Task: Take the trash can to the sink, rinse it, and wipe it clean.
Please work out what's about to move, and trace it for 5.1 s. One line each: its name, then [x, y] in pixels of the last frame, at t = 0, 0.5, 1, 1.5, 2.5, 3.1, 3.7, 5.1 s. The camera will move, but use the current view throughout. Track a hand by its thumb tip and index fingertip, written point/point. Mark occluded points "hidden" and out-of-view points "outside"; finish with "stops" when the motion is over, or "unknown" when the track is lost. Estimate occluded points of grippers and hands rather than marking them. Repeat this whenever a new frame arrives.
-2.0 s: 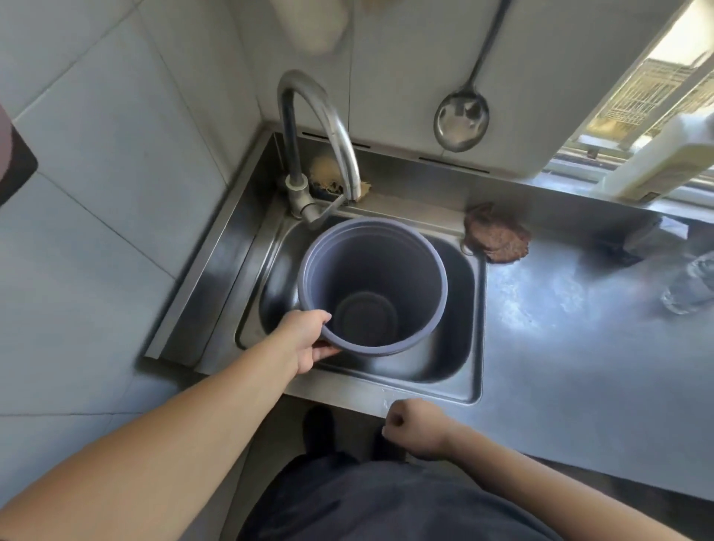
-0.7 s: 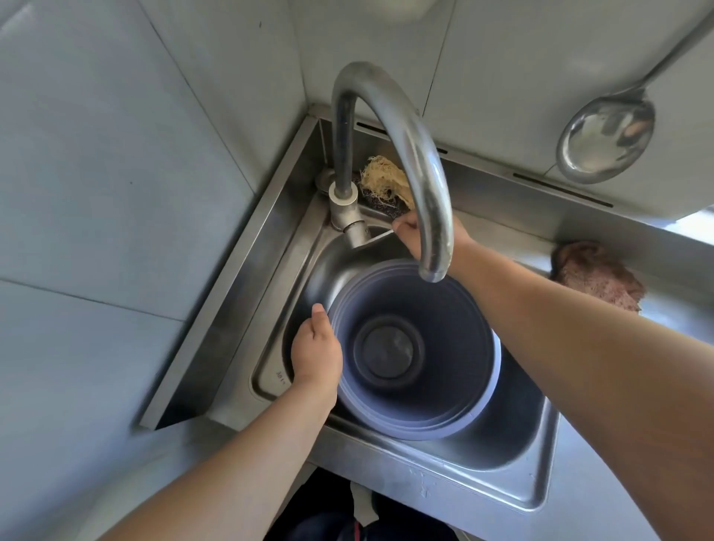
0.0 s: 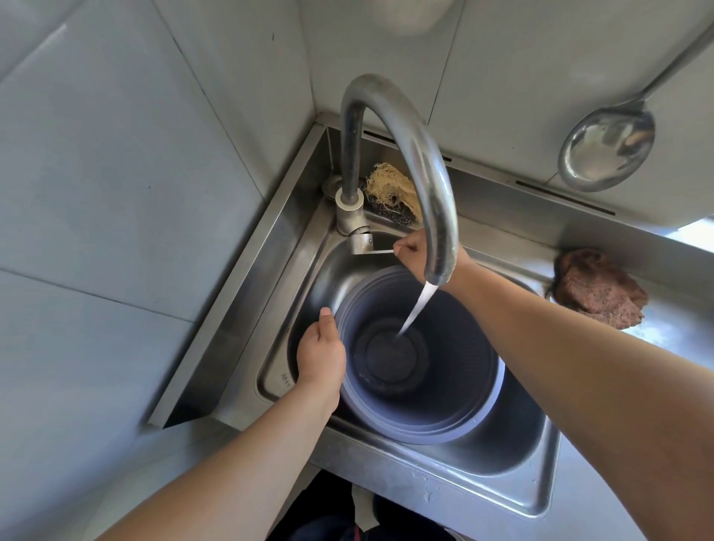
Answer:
gray-purple plastic trash can: [414, 355] [415, 354] [415, 354] [415, 355] [416, 353] [414, 355] [413, 357] [467, 374]
left hand: [323, 309]/[344, 326] [325, 311]/[343, 330] [326, 311]/[344, 332] [326, 310]/[345, 328] [326, 309]/[345, 328] [326, 309]/[346, 326] [341, 286]/[348, 301] [370, 298]/[382, 309]
right hand: [403, 257]/[404, 260] [402, 257]/[402, 259] [397, 260]/[399, 257] [399, 261]/[400, 259] [404, 241]/[402, 236] [455, 273]/[457, 273] [510, 353]/[496, 384] [581, 352]/[584, 391]

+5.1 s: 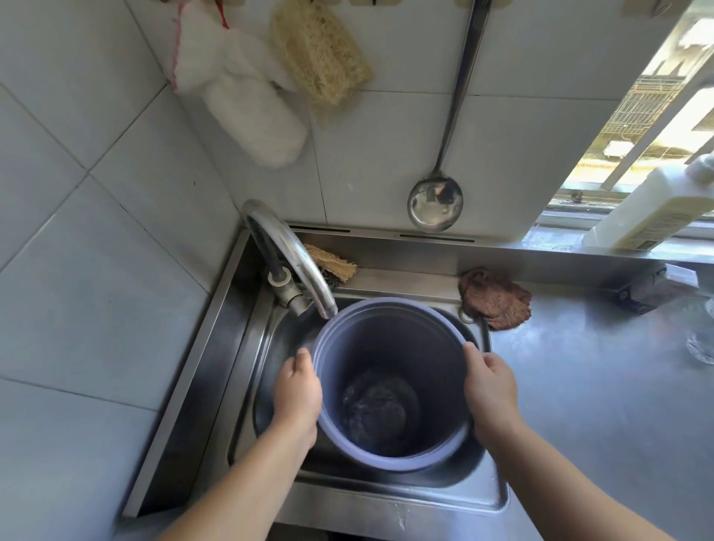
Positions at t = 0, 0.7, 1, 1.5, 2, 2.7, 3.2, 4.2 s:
gray-purple plastic trash can: [390, 387] [384, 378] [378, 384] [389, 378] [390, 375] [374, 371] [373, 364] [390, 379]
left hand: [300, 347]/[316, 355] [294, 348]/[308, 356] [285, 354]/[306, 365] [297, 347]/[319, 359] [300, 346]/[316, 352] [288, 345]/[307, 354] [286, 339]/[304, 345] [300, 353]/[320, 360]
right hand: [467, 346]/[478, 375] [458, 330]/[467, 358] [451, 337]/[463, 367] [461, 331]/[472, 359] [460, 330]/[470, 360] [442, 325]/[452, 348] [445, 322]/[449, 347] [461, 334]/[466, 357]

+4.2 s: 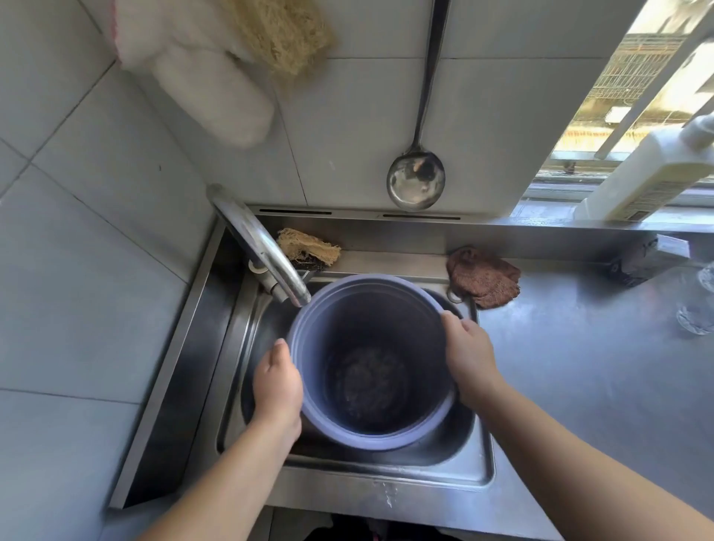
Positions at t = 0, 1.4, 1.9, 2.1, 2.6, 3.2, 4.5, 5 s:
gray-purple plastic trash can: [373, 364] [382, 369] [380, 360] [398, 382] [409, 400] [393, 399] [422, 414] [418, 412]
left hand: [280, 341]/[301, 347] [290, 355]/[308, 352] [293, 345]/[311, 344] [315, 370]/[329, 363] [329, 401]/[349, 393] [326, 407]/[334, 404] [353, 438]/[342, 438] [359, 435]/[336, 439]
right hand: [444, 316]/[450, 338] [449, 307]/[432, 314] [429, 262]/[412, 270] [433, 278]/[430, 291] [403, 288]/[400, 297] [361, 288]/[358, 299] [343, 297]/[344, 297] [345, 295]/[339, 296]

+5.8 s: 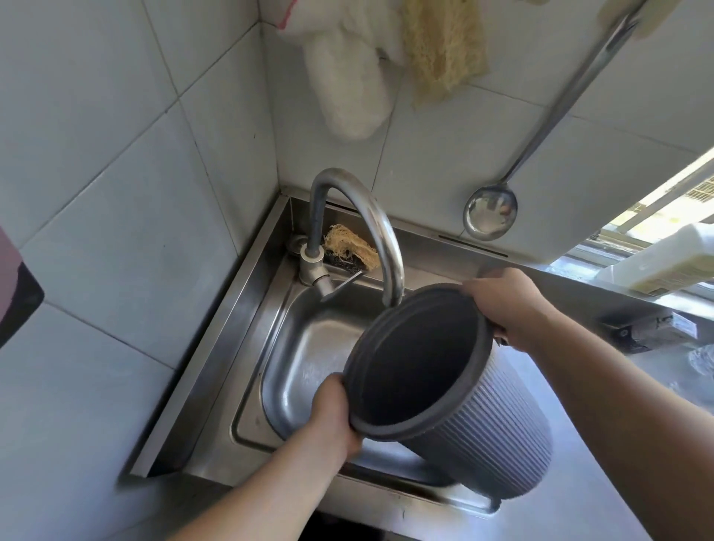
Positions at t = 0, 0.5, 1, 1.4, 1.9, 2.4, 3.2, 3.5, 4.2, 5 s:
gray-purple plastic trash can: [446, 390] [395, 378] [378, 379] [380, 379] [380, 378] [392, 377] [397, 377] [387, 384] [392, 396] [390, 394]
brown cleaning cloth: [507, 299] [507, 299] [514, 302] [514, 310] [462, 295] [385, 297] [377, 366] [385, 416] [423, 348] [363, 373]
left hand: [351, 380]/[375, 378] [319, 322]/[330, 343] [319, 329]/[326, 353] [313, 332]/[330, 344] [322, 329]/[321, 341] [325, 327]/[324, 335] [336, 324]/[342, 347] [335, 326]/[338, 354] [350, 327]/[348, 364] [345, 332]/[333, 365]
right hand: [469, 295]/[470, 307] [454, 363]/[470, 375] [488, 327]/[520, 317] [486, 299]/[516, 307] [447, 302]/[439, 298] [355, 309]/[358, 290] [364, 343]/[334, 361] [360, 430]/[359, 442] [407, 379]/[408, 375] [341, 378]/[342, 373]

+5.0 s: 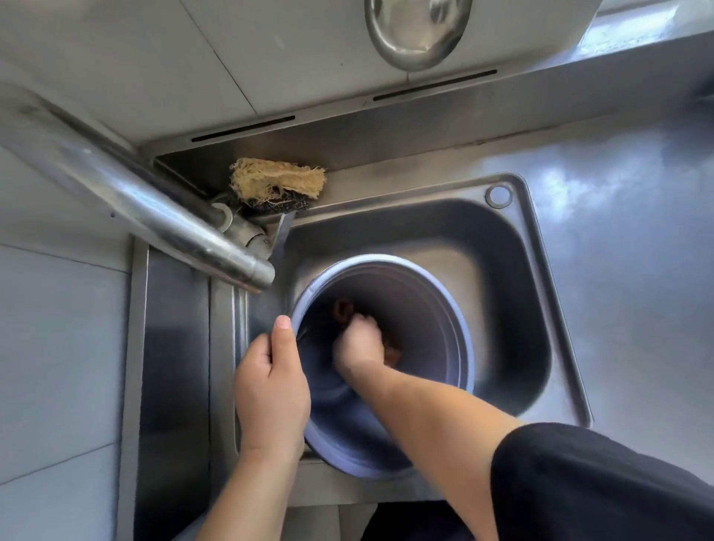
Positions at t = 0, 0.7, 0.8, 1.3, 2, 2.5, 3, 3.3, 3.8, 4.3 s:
gray-purple plastic trash can: [379, 366] [364, 364] [363, 363] [355, 368] [373, 374] [370, 368] [372, 370] [370, 372] [387, 367] [375, 358]
brown cleaning cloth: [359, 329] [296, 349] [293, 370] [338, 379] [336, 334] [339, 367] [306, 350] [360, 321] [341, 305] [330, 399]
left hand: [277, 319]/[291, 360] [265, 328]/[289, 342] [264, 326]/[287, 345] [250, 330]/[274, 352] [280, 327]/[287, 371] [270, 334]/[292, 350] [273, 333]/[290, 362] [270, 339]/[286, 372] [288, 333]/[306, 374] [288, 310]/[309, 346]
right hand: [344, 338]/[348, 329] [288, 365]/[289, 352] [299, 387]/[301, 375] [320, 386]/[328, 369] [342, 348]/[340, 319] [323, 398]/[330, 379] [300, 338]/[288, 353] [345, 311]/[353, 305] [374, 285]/[334, 279] [326, 405]/[318, 418]

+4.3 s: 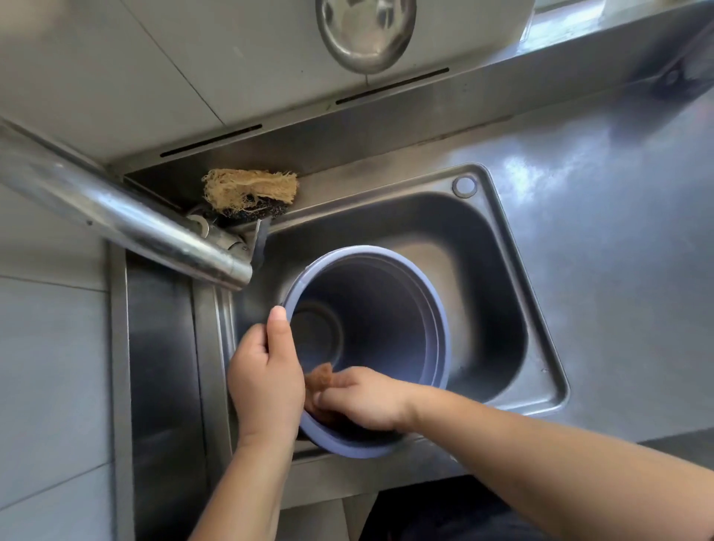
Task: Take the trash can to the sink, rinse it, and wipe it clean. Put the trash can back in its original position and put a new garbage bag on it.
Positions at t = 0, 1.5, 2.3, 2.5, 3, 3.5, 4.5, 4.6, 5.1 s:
gray-purple plastic trash can: [359, 348] [377, 372] [387, 362] [395, 363] [390, 368] [487, 348] outside outside outside
brown cleaning cloth: [320, 393] [413, 440] [484, 143] [501, 142] [501, 142] [501, 142] hidden hidden hidden
left hand: [271, 310]/[294, 344] [286, 313]/[303, 358] [292, 312]/[307, 362] [302, 308]/[315, 360] [298, 309]/[316, 349] [368, 262]/[369, 324] outside outside outside
right hand: [317, 401]/[310, 414] [427, 425]/[443, 436] [456, 195]/[467, 145] [483, 225]/[487, 201] [519, 443]/[554, 459] outside outside outside outside

